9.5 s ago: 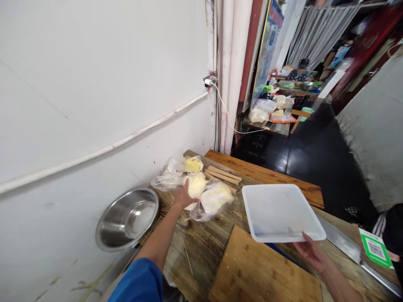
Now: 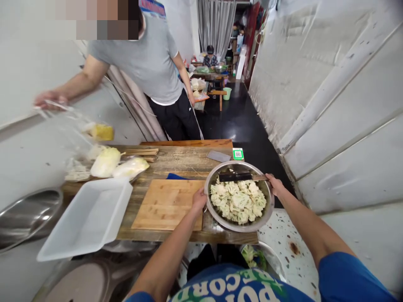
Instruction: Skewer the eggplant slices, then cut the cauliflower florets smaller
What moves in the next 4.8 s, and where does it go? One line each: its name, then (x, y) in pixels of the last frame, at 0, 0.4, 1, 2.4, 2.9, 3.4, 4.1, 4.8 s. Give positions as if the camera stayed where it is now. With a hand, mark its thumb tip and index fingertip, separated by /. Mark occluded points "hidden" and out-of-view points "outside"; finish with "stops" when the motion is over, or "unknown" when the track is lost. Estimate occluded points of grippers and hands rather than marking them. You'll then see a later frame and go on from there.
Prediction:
steel bowl of cauliflower: (239, 197) (231, 188) stops
dark-bladed cleaver: (239, 177) (239, 177) (238, 171) (240, 184) (199, 190) (185, 204) (187, 211) (187, 210)
cauliflower floret: hidden hidden hidden (209, 180) (186, 194) (179, 197) (171, 201) (171, 201)
left hand: (208, 196)/(209, 188) (221, 192)/(221, 182) (224, 186)/(225, 182) (207, 178)/(208, 178) (184, 192)/(184, 194) unknown
right hand: (264, 175)/(266, 179) (257, 178)/(258, 171) (248, 176)/(247, 168) (235, 197)/(234, 204) (208, 204)/(207, 204) (192, 211)/(195, 213) (195, 218)/(198, 221) (195, 218)/(198, 220)

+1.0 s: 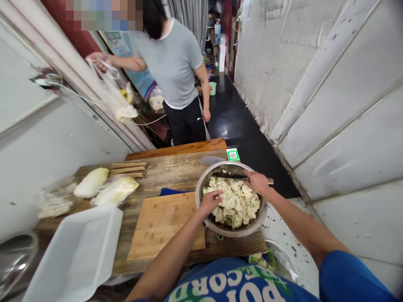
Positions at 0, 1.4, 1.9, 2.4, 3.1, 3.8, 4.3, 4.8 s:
dark-bladed cleaver: (236, 176) (239, 194) (195, 208) (181, 224) (185, 229) stops
cauliflower floret: hidden (205, 195) (181, 213) (175, 217) (166, 221) stops
left hand: (222, 197)/(223, 191) (202, 193)/(204, 191) (179, 212)/(180, 213) unknown
right hand: (246, 181)/(245, 172) (237, 213)/(236, 219) (207, 226)/(207, 224) (191, 233)/(195, 233) (196, 239)/(200, 240) (196, 238)/(200, 238) (197, 236)/(201, 236) (193, 234)/(198, 235)

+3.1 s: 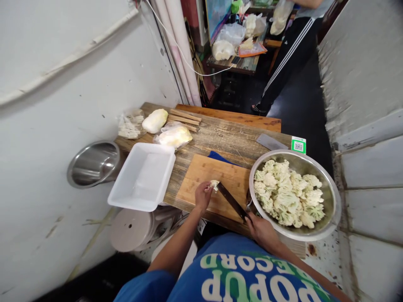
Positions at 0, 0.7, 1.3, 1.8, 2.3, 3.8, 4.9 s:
cauliflower floret: (215, 185) (215, 185) (214, 186) (214, 186) (214, 186) (213, 192) (210, 196)
left hand: (212, 186)/(211, 184) (213, 185)/(213, 183) (212, 185)/(213, 185) (211, 186)/(213, 184) (210, 187)/(211, 186) (210, 195)/(214, 187) (208, 192)/(209, 193)

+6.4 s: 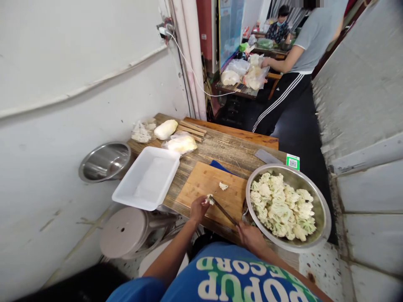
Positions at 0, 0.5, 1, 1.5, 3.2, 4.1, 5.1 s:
dark-bladed cleaver: (225, 213) (225, 213) (227, 214) (225, 211) (244, 208) (220, 210) (223, 212)
cauliflower floret: (210, 200) (209, 200) (209, 200) (208, 200) (214, 196) (204, 196) (205, 191)
right hand: (238, 227)/(238, 228) (238, 226)/(239, 228) (237, 225)/(238, 227) (238, 224)/(239, 226) (252, 224)/(251, 229) (233, 224)/(235, 228) (236, 226)/(236, 229)

